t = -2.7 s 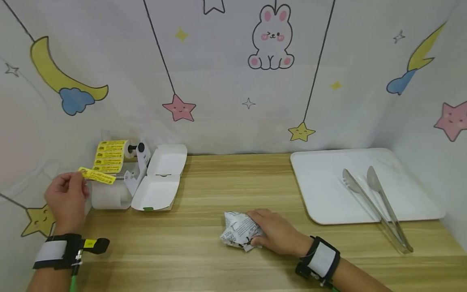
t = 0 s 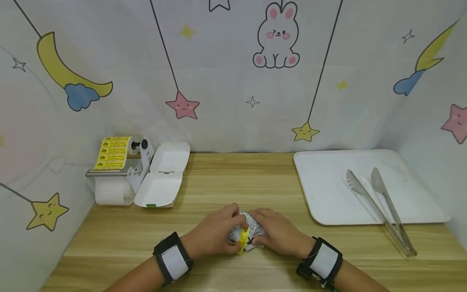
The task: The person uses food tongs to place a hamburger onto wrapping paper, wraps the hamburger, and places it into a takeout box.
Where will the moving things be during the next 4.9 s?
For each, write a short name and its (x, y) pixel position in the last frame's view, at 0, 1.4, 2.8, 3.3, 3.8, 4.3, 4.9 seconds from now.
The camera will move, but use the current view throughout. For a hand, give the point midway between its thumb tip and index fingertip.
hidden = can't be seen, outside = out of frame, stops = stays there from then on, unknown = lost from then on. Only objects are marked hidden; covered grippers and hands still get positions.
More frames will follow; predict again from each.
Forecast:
paper-wrapped hamburger: (246, 230) (247, 230) (252, 224) (284, 205) (286, 202) stops
yellow sticker label: (244, 239) (244, 236) (253, 230) (285, 210) stops
left hand: (240, 236) (239, 235) (238, 220) (218, 208) (171, 193) (154, 192) (157, 205)
right hand: (245, 225) (245, 224) (254, 217) (284, 200) (290, 195) (226, 190) (174, 205)

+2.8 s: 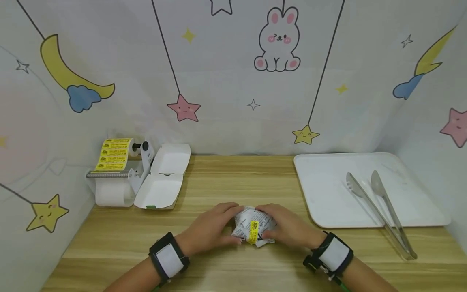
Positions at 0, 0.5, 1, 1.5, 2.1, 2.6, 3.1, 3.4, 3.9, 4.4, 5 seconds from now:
paper-wrapped hamburger: (253, 226) (284, 207) (287, 204) stops
yellow sticker label: (254, 232) (286, 212) (289, 210) stops
white clamshell takeout box: (165, 177) (165, 177) (165, 177) (167, 176) (169, 176) (178, 179) (196, 186) (206, 193) (227, 210) (237, 226) (230, 219)
left hand: (238, 222) (218, 210) (171, 195) (154, 194) (158, 207) (168, 213) (185, 223) (197, 234) (217, 262) (228, 287) (241, 210)
right hand: (254, 219) (285, 203) (290, 197) (227, 192) (174, 207) (186, 209) (205, 221) (217, 230) (239, 253) (256, 275) (278, 223)

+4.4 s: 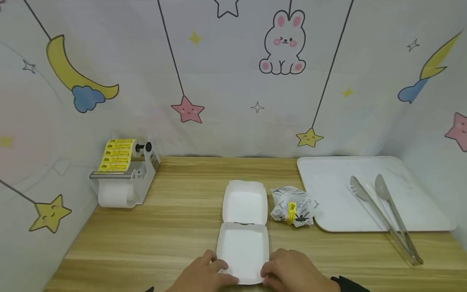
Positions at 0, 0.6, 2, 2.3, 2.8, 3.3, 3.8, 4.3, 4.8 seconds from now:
paper-wrapped hamburger: (293, 206) (293, 206) (296, 203) (283, 207) (243, 234) (238, 248) (239, 243) stops
yellow sticker label: (291, 213) (291, 213) (294, 208) (280, 212) (239, 241) (235, 254) stops
white clamshell takeout box: (244, 229) (239, 223) (239, 223) (239, 223) (239, 223) (239, 223) (239, 223) (236, 222) (236, 218)
left hand: (231, 289) (245, 212) (278, 199) (265, 203) (229, 231) (225, 244) (226, 220) (210, 178) (209, 176)
right hand: (259, 278) (282, 226) (294, 201) (281, 206) (246, 232) (240, 246) (240, 235) (252, 190) (256, 183)

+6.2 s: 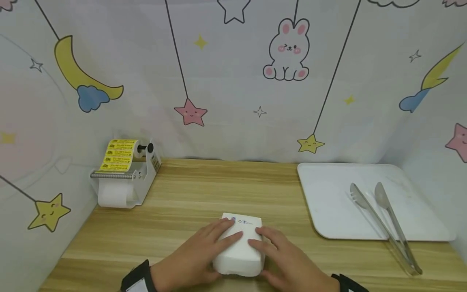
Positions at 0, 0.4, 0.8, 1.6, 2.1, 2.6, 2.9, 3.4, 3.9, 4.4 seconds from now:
white clamshell takeout box: (239, 243) (241, 239) (242, 235) (242, 231) (243, 229) (243, 230) (243, 229) (242, 229) (243, 227) hidden
left hand: (229, 251) (232, 245) (233, 243) (232, 238) (233, 238) (234, 241) stops
right hand: (250, 255) (239, 252) (238, 243) (242, 242) (241, 239) (241, 238) (240, 237) (239, 242) (239, 248) unknown

